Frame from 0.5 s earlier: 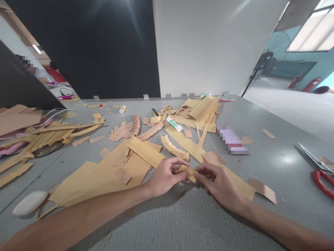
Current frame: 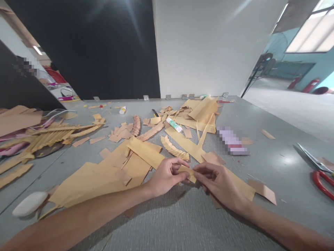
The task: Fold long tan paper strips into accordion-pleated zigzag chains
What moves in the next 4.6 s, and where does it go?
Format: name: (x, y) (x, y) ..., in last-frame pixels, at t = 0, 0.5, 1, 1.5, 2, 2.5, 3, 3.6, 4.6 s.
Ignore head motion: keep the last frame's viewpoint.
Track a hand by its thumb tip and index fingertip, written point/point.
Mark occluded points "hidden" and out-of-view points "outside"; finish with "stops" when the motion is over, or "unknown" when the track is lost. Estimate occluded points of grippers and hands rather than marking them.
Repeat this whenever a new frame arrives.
left hand: (193, 175)/(190, 169) (191, 170)/(188, 168) (193, 173)/(193, 173) (193, 170)/(194, 179) (191, 168)/(191, 178) (192, 170)/(193, 177) (191, 168)/(191, 177) (192, 169)/(192, 177) (197, 182)/(191, 187)
right hand: (194, 173)/(193, 176) (194, 174)/(196, 181) (198, 172)/(198, 174) (203, 183)/(193, 179) (203, 186)/(191, 178) (201, 187)/(191, 180) (203, 187)/(192, 179) (195, 172)/(199, 188) (193, 178)/(194, 183)

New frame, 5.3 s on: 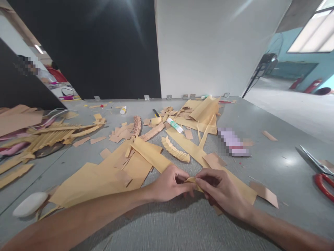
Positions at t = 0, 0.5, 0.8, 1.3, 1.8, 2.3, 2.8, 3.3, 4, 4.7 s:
small folded tan paper piece: (193, 182) (189, 172) (191, 175) (194, 180) (190, 182) (188, 177) (188, 181) stops
left hand: (200, 188)/(196, 196) (192, 170)/(189, 183) (199, 185)/(195, 164) (197, 179)/(196, 190) (193, 177)/(195, 189) (196, 178)/(195, 187) (192, 175)/(195, 187) (194, 172)/(196, 187) (195, 172)/(197, 184) (200, 182)/(197, 194)
right hand: (196, 179)/(195, 185) (204, 179)/(194, 174) (202, 179)/(197, 179) (201, 178)/(198, 180) (204, 191)/(194, 183) (200, 183)/(194, 178) (205, 191)/(192, 179) (206, 192)/(192, 177) (203, 183)/(193, 175) (202, 185)/(193, 179)

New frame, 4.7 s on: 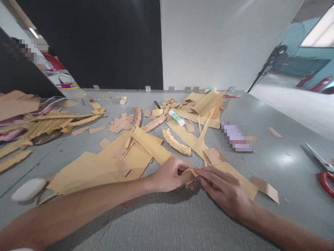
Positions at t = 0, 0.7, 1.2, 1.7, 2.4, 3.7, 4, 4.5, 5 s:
left hand: (201, 175)/(197, 187) (190, 173)/(194, 183) (190, 173)/(188, 184) (190, 172)/(190, 183) (192, 166)/(187, 180) (195, 170)/(190, 182) (194, 172)/(190, 184) (193, 168)/(186, 183) (195, 167)/(191, 176)
right hand: (204, 178)/(194, 172) (205, 185)/(193, 174) (205, 186)/(193, 176) (206, 185)/(191, 179) (204, 184)/(189, 176) (197, 172)/(196, 179) (196, 174)/(195, 181) (201, 183)/(195, 176) (203, 181)/(194, 175)

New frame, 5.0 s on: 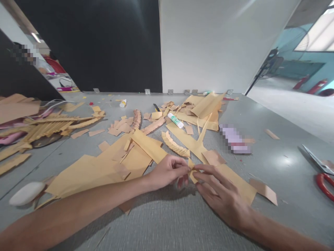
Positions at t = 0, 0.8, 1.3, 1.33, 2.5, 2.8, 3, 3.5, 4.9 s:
small folded tan paper piece: (193, 172) (192, 172) (192, 172) (192, 172) (194, 179) (195, 174) (191, 178) (193, 172) (195, 178)
left hand: (194, 170)/(190, 178) (197, 179)/(191, 184) (197, 179)/(194, 185) (198, 179)/(194, 186) (195, 176)/(188, 183) (194, 169)/(192, 174) (195, 170)/(192, 173) (198, 180)/(198, 171) (192, 175)/(197, 175)
right hand: (201, 184)/(193, 178) (197, 174)/(196, 174) (196, 174)/(198, 176) (196, 174)/(199, 176) (195, 174)/(198, 183) (196, 174)/(198, 179) (194, 177)/(195, 180) (197, 174)/(196, 178) (199, 176)/(197, 178)

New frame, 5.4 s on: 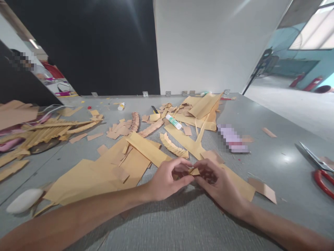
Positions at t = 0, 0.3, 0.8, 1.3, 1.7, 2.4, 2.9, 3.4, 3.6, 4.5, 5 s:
small folded tan paper piece: (194, 172) (193, 173) (192, 177) (190, 176) (191, 179) (204, 161) (201, 161) (199, 164) (196, 167) (196, 164) (200, 163)
pleated tan paper chain: (173, 148) (173, 148) (173, 148) (173, 148) (173, 148) (177, 149) (177, 157) (175, 162) (176, 164) (183, 165) (186, 169)
long flat tan paper strip: (148, 150) (148, 150) (148, 150) (148, 150) (148, 150) (139, 149) (134, 148) (135, 156) (135, 158) (129, 169) (128, 169)
left hand: (194, 176)/(194, 169) (193, 174)/(193, 172) (195, 176)/(194, 179) (197, 181)/(191, 180) (196, 182)/(191, 182) (177, 161)/(177, 159) (167, 161)/(183, 150) (190, 170)/(193, 157) (190, 174)/(193, 161) (189, 171)/(195, 160) (184, 171)/(193, 161)
right hand: (195, 175)/(193, 169) (195, 175)/(192, 172) (193, 175)/(194, 183) (193, 177)/(197, 186) (193, 177)/(196, 186) (201, 163)/(202, 164) (200, 163)/(202, 159) (200, 167)/(204, 160) (199, 172)/(200, 164) (201, 166)/(197, 166) (204, 162)/(203, 161)

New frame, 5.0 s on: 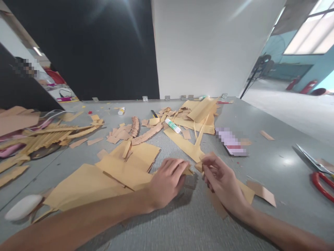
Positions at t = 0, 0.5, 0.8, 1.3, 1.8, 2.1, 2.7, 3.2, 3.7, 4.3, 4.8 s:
small folded tan paper piece: (199, 167) (200, 166) (194, 176) (193, 176) (196, 169) (195, 171) (194, 171) (194, 176) (195, 176) (195, 180) (195, 176)
pleated tan paper chain: (185, 172) (187, 174) (183, 176) (180, 175) (183, 172) (183, 170) (178, 187) (172, 203) (173, 203) (173, 204) (177, 208)
long flat tan paper strip: (128, 174) (127, 172) (127, 172) (127, 172) (127, 172) (128, 174) (134, 181) stops
left hand: (184, 174)/(192, 165) (185, 177)/(195, 165) (190, 180)/(193, 174) (191, 183)/(192, 170) (187, 180)/(192, 166) (187, 175)/(191, 164) (191, 176)/(188, 173) (193, 179)/(187, 174) (193, 179)/(188, 175) (193, 182)/(189, 177) (196, 183)/(193, 175)
right hand: (203, 165)/(203, 165) (203, 165)/(204, 162) (198, 172)/(198, 171) (195, 178)/(194, 177) (199, 170)/(197, 165) (197, 171)/(196, 166) (196, 173)/(197, 172) (196, 176)/(195, 175) (196, 176)/(196, 172) (195, 175)/(198, 177) (198, 173)/(196, 177)

